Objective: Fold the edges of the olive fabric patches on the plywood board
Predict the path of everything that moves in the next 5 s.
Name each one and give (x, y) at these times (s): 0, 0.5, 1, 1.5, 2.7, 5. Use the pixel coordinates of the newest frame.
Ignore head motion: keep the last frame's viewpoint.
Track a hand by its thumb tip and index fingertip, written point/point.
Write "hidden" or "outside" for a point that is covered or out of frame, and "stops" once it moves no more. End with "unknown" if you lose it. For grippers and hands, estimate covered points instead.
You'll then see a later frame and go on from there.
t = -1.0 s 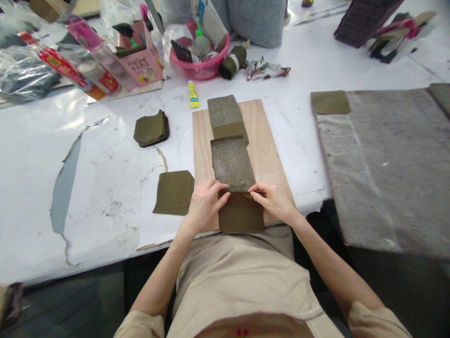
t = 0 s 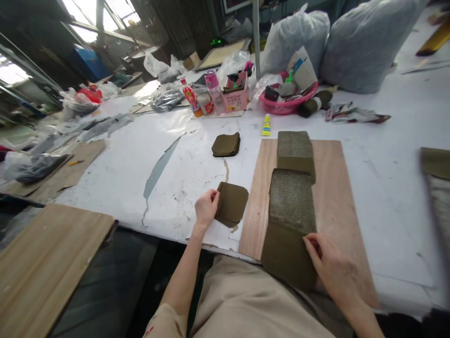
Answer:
left hand: (218, 193)/(219, 195) (218, 192)/(216, 192) (220, 190)/(216, 190) (217, 184)/(216, 186) (219, 191)/(218, 191) unknown

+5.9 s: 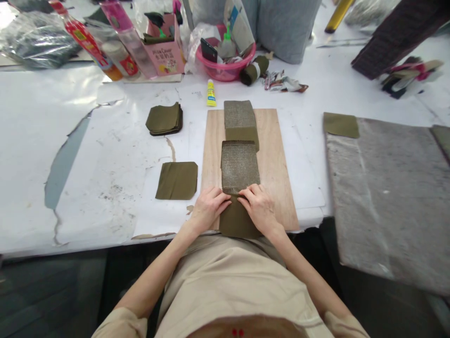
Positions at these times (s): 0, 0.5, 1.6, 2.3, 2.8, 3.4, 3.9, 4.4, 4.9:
right hand: (240, 198)/(239, 196) (240, 198)/(238, 193) (235, 199)/(236, 199) (236, 201)/(235, 195) (234, 203)/(238, 197) (256, 203)/(263, 197) (239, 200)/(237, 195) (242, 196)/(236, 194) (243, 197)/(234, 193)

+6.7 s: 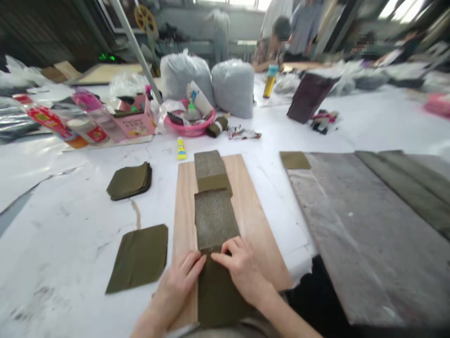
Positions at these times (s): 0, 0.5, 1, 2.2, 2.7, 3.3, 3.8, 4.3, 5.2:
right hand: (219, 259)/(211, 257) (213, 252)/(214, 254) (213, 254)/(211, 254) (227, 255)/(221, 254) (233, 255)/(224, 254) (236, 257)/(228, 253) (244, 254)/(234, 252) (243, 255)/(236, 252) (245, 253)/(239, 248)

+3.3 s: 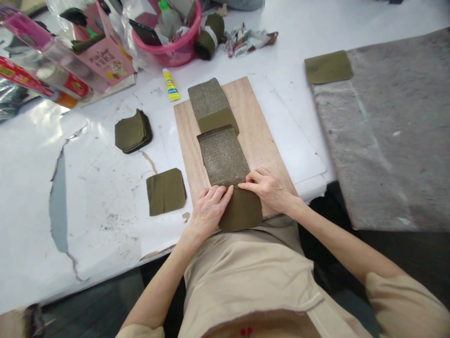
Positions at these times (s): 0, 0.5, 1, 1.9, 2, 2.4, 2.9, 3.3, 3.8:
left hand: (224, 201)/(232, 187) (226, 200)/(236, 187) (228, 200)/(239, 186) (231, 199)/(245, 185) (231, 198)/(245, 184) (232, 197)/(247, 184) (235, 195)/(251, 183) (222, 201)/(231, 188) (212, 204)/(212, 204)
right hand: (247, 189)/(238, 186) (254, 185)/(245, 185) (254, 186)/(246, 185) (255, 184)/(250, 181) (254, 185)/(250, 183) (256, 187)/(251, 185) (262, 184)/(254, 182) (261, 188)/(251, 183) (253, 187)/(249, 185)

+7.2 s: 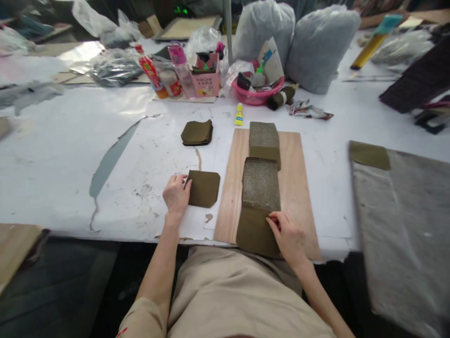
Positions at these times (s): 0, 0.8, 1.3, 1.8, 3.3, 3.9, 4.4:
left hand: (189, 181)/(188, 178) (251, 214)/(252, 206) (252, 214)/(250, 211) (251, 213)/(246, 210) (246, 208)/(247, 209) stops
right hand: (271, 220)/(270, 220) (264, 215)/(263, 216) (268, 217)/(266, 213) (274, 216)/(273, 211) (264, 212)/(256, 209) stops

